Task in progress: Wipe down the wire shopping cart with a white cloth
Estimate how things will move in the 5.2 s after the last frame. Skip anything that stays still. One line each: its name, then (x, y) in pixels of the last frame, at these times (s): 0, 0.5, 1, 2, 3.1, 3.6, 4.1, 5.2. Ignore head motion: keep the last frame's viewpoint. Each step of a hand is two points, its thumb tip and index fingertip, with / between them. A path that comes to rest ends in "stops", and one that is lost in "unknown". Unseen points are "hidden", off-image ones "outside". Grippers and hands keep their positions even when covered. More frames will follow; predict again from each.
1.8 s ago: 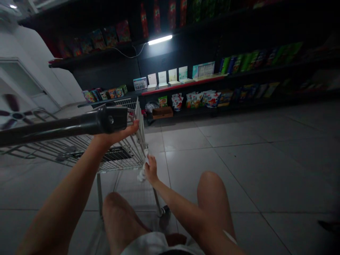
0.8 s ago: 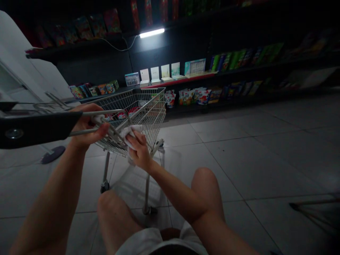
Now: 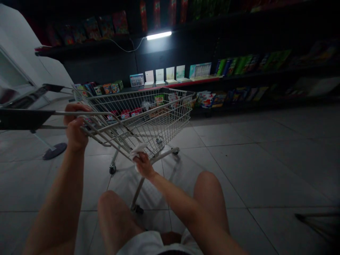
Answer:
wire shopping cart: (139, 127) (138, 128) (136, 130) (137, 132) (138, 130) (137, 131) (134, 131) (129, 134)
white cloth: (138, 151) (141, 143) (128, 117) (144, 120) (140, 146) (148, 152) (136, 146) (146, 116)
left hand: (84, 118)/(85, 115) (84, 119)/(86, 117) (82, 115)/(87, 114) (124, 119)/(111, 120) (143, 115)/(140, 117) (140, 112)/(133, 121) (127, 119)/(124, 122) (116, 127)/(110, 132)
right hand: (137, 163)/(131, 159) (147, 141)/(140, 136) (131, 118)/(127, 115) (143, 120)/(140, 112) (145, 140)/(146, 135) (148, 152)/(145, 145) (139, 151)/(134, 147) (147, 110)/(149, 115)

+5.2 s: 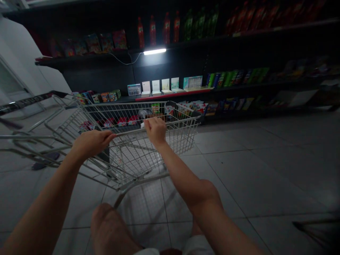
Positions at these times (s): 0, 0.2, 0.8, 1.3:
white cloth: (144, 125) (122, 130) (138, 164) (142, 171)
left hand: (115, 136)/(109, 140) (111, 134)/(109, 140) (126, 131)/(116, 136) (139, 130)/(134, 132)
right hand: (146, 120)/(147, 124) (115, 141)/(115, 137) (140, 172)/(142, 174) (145, 174)/(145, 175)

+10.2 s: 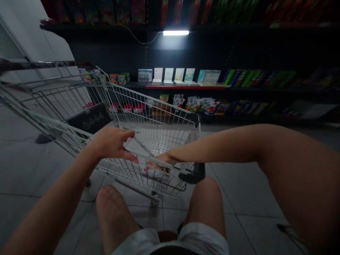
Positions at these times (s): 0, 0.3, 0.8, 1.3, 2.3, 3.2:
wire shopping cart: (123, 135) (118, 138) (118, 138) (121, 138) (133, 129) (121, 133)
white cloth: (156, 174) (129, 144) (121, 159) (185, 163) hidden (151, 164)
left hand: (133, 162)/(127, 140) (57, 121)/(88, 116) (85, 105)/(97, 112) (174, 178)/(156, 162) (186, 180)/(169, 170) (138, 177)/(123, 170)
right hand: (150, 170)/(150, 172) (128, 150)/(126, 149) (123, 169)/(118, 163) (188, 170)/(179, 164) (180, 171)/(180, 172) (158, 171)/(153, 169)

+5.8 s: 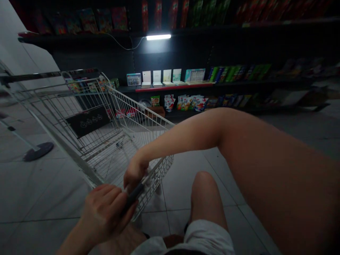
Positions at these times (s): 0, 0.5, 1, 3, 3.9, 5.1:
wire shopping cart: (106, 142) (110, 142) (112, 142) (129, 137) (133, 136) (126, 139)
white cloth: hidden (143, 175) (146, 170) (170, 147) (178, 158) (174, 158)
left hand: (133, 198)/(121, 211) (123, 201)/(112, 214) (120, 202)/(108, 216) (145, 163)/(129, 169) (169, 162)/(158, 159) (155, 175)/(141, 169)
right hand: (104, 168)/(124, 163) (116, 162)/(132, 156) (133, 152)/(139, 154) (157, 132)/(161, 143) (180, 162)/(181, 150) (176, 158)/(173, 152)

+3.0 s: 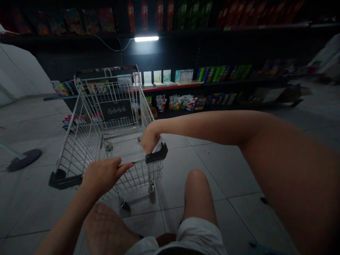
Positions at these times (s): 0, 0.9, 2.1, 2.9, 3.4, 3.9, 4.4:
white cloth: (157, 148) (163, 159) (160, 159) (146, 159) (143, 159) (145, 147) hidden
left hand: (130, 165)/(115, 172) (154, 163)/(145, 161) (140, 177)/(127, 172) (144, 170)/(132, 174) (143, 170)/(129, 176) stops
right hand: (143, 133)/(148, 144) (165, 162)/(165, 150) (163, 158)/(160, 153) (146, 157)/(144, 154) (143, 166)/(142, 163) (144, 148)/(143, 145) unknown

